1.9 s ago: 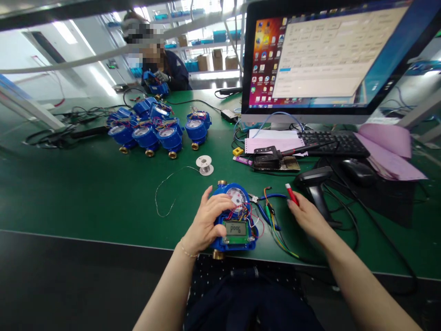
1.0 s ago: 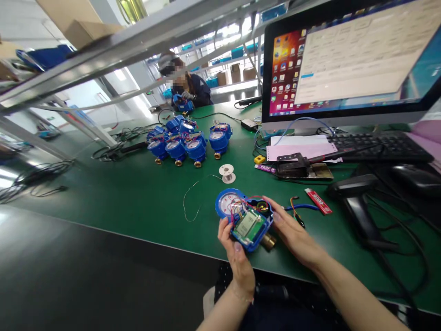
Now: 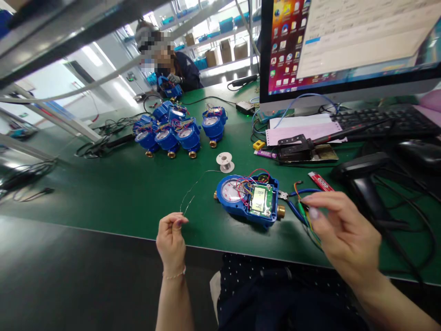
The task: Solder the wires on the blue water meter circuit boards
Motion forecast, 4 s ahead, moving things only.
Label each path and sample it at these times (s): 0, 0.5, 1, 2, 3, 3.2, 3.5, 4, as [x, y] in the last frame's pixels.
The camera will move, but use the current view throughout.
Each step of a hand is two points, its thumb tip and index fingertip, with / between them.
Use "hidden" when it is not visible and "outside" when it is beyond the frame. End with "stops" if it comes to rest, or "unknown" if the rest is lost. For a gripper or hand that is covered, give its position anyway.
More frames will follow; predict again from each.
multicolored test cable with clips: [302, 211] [302, 211] [302, 211] [316, 261] [276, 239] [275, 236] [274, 234] [273, 238]
left hand: [179, 217]/[182, 219] [203, 212]/[202, 211] [205, 214]/[201, 211] [276, 238]/[282, 238] [252, 218]/[260, 220] [253, 217]/[259, 219] [254, 214]/[257, 217] [255, 216]/[255, 218]
right hand: [307, 208]/[302, 200] [296, 222]/[299, 210] [317, 201]/[322, 189] [319, 278]/[335, 284] [319, 251]/[326, 263] [318, 247]/[324, 258] [316, 242]/[322, 252] [328, 232]/[330, 240]

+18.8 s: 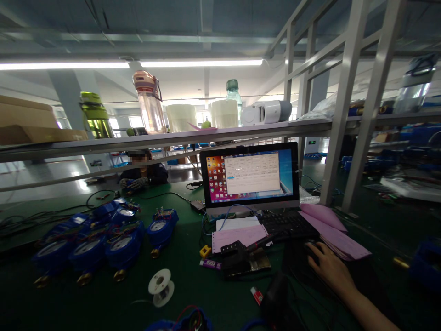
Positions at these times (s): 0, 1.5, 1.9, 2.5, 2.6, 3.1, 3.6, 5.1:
blue water meter with open circuit board: [181, 323] [181, 323] [181, 323] [181, 323] [181, 323] outside outside [92, 304]
white spool of solder wire: [161, 287] [161, 287] [161, 287] [161, 287] [161, 287] [161, 287] [161, 287] [213, 320]
right hand: [311, 255]/[308, 244] [310, 254]/[309, 241] [322, 259]/[320, 242] outside outside outside outside/[249, 327] [221, 322]/[205, 328]

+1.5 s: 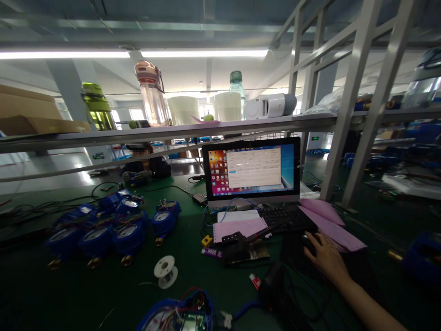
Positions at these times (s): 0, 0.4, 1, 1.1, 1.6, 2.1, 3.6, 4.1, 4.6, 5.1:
blue water meter with open circuit board: [179, 314] [179, 314] [179, 314] [179, 314] outside outside [102, 285] [100, 236] stops
blue water meter with exposed wires: [130, 236] [130, 236] [130, 236] [130, 236] [130, 236] [130, 236] [130, 236] [136, 225] [144, 210] [135, 219]
white spool of solder wire: [165, 271] [165, 271] [165, 271] [165, 271] [165, 271] [165, 271] [214, 302] [216, 304] [217, 307] [208, 309]
right hand: [308, 246]/[307, 234] [319, 249]/[318, 234] outside outside outside/[268, 314] outside/[248, 308] [222, 303]/[207, 308] unknown

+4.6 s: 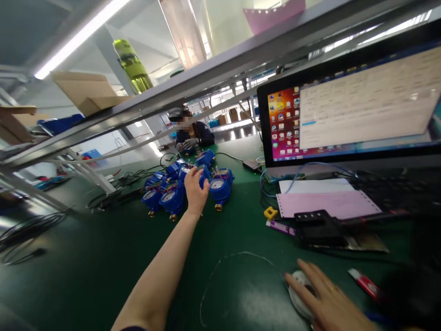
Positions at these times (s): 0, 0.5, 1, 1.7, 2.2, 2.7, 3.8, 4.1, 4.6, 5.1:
blue water meter with exposed wires: [201, 178] [194, 187] stops
white spool of solder wire: [302, 294] outside outside [278, 286] [276, 261] [280, 269] [275, 264] [271, 250] [270, 249] [271, 252]
left hand: [207, 181]/[202, 170] [274, 308]/[279, 285] outside [260, 305]/[257, 310] [258, 240]/[251, 242] [268, 267]/[268, 260] [260, 264]/[261, 257] [262, 271]/[265, 265] [239, 258]/[241, 247] [245, 257]/[247, 250]
right hand: [322, 311]/[282, 280] [322, 328]/[300, 283] [276, 330]/[283, 283] [267, 284]/[265, 255] [268, 245]/[264, 234] [275, 248]/[274, 246] [274, 266]/[274, 256] [267, 253]/[271, 245] [268, 246]/[270, 238] [284, 250]/[272, 236]

